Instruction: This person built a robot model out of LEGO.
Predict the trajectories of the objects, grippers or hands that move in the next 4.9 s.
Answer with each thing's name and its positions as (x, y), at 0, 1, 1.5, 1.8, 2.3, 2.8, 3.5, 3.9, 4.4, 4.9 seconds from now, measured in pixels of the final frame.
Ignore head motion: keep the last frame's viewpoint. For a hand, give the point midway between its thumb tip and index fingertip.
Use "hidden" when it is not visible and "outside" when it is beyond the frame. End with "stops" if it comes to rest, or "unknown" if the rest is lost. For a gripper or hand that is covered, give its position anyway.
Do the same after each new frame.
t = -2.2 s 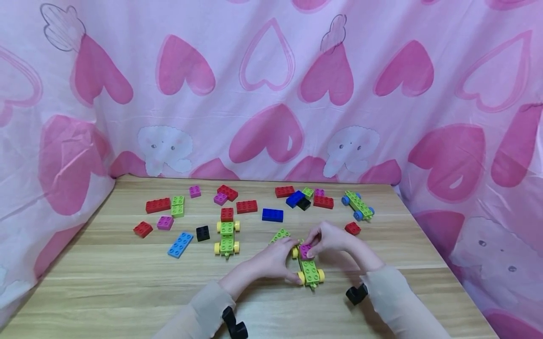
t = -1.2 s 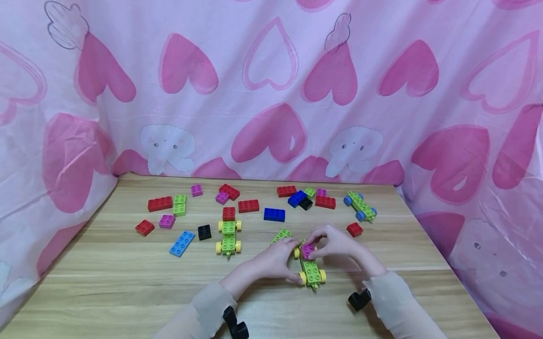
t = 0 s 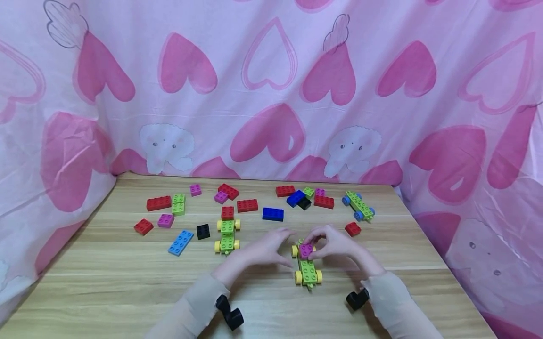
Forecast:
lime green flat plate: (281, 236) (281, 236) (280, 239) (282, 240) (289, 236) (297, 235) (302, 237) (305, 238) (309, 237) (311, 244)
left hand: (297, 250) (285, 243) (282, 241) (284, 242) (291, 237) (299, 235) (305, 237) (307, 238) (305, 234) (304, 244)
right hand: (305, 253) (308, 254) (308, 254) (308, 253) (308, 239) (305, 235) (303, 238) (303, 239) (308, 237) (308, 245)

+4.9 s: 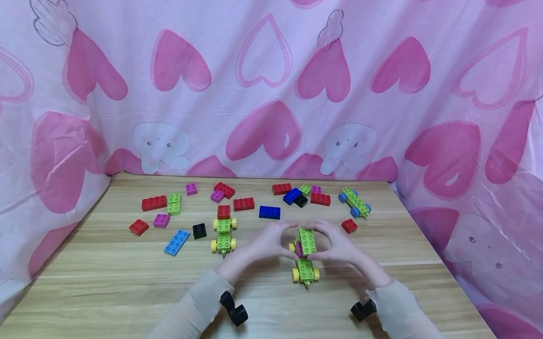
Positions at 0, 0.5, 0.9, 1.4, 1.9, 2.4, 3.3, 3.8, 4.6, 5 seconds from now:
left hand: (301, 242) (301, 253) (300, 256) stops

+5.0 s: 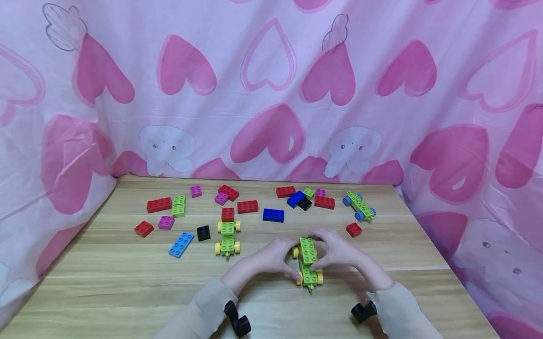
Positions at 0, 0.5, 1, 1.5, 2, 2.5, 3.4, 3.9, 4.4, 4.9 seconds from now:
red square brick: (354, 230) (354, 230) (354, 230) (354, 230) (354, 230) (351, 231) (320, 226) (309, 235) stops
left hand: (304, 261) (301, 255) (308, 251) stops
right hand: (308, 254) (312, 247) (340, 234) (353, 230) (355, 232) (351, 232) (319, 227) (308, 237) (305, 241) (304, 242)

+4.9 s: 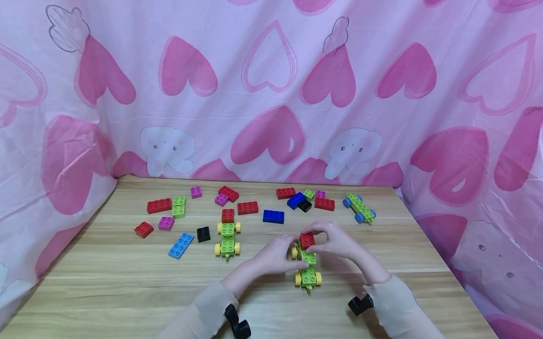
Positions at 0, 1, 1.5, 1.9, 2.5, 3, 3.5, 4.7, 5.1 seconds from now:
lime green wheeled base with yellow wheels: (307, 270) (307, 270) (307, 270) (307, 270) (307, 270) (307, 270) (307, 270) (309, 270) (314, 261)
lime green flat plate: (308, 252) (308, 252) (308, 252) (308, 252) (308, 252) (308, 252) (308, 252) (310, 252) (316, 243)
left hand: (308, 254) (308, 252) (308, 252) (308, 252) (307, 251) (308, 252) (308, 250) (311, 250) (316, 242)
right hand: (304, 243) (304, 245) (304, 243) (305, 242) (305, 243) (304, 243) (306, 241) (310, 241) (316, 234)

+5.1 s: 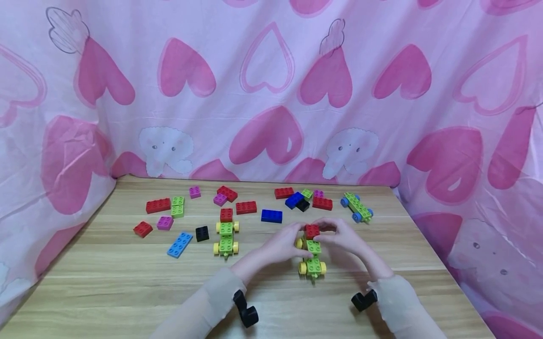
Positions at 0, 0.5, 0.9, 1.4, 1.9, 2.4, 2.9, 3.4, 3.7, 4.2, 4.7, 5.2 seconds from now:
lime green wheeled base with yellow wheels: (311, 259) (316, 248) (317, 242) (320, 238) stops
lime green flat plate: (313, 242) (318, 233) (319, 228) (323, 224) stops
red square brick: (311, 231) (317, 222) (317, 218) (321, 214) stops
left hand: (314, 241) (318, 230) (319, 224) (323, 221) (322, 220) (319, 220) (303, 228) (256, 217) (229, 214) (195, 223) (186, 241) (184, 245)
right hand: (314, 232) (319, 223) (319, 218) (324, 215) stops

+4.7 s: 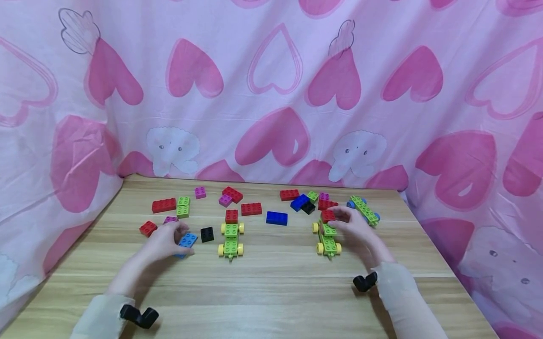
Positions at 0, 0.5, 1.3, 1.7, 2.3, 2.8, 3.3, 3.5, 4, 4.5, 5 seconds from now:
light blue flat plate: (186, 243) (186, 243) (188, 225) (207, 214) (249, 218) (263, 227) (268, 240) (268, 245) (269, 262) (269, 282) (269, 288)
left hand: (191, 242) (189, 245) (188, 227) (208, 214) (251, 218) (266, 228) (271, 238) (272, 245) (266, 268) (263, 287) (263, 294)
right hand: (330, 217) (330, 218) (330, 206) (319, 200) (284, 210) (273, 225) (273, 241) (273, 247) (273, 264) (274, 287) (275, 293)

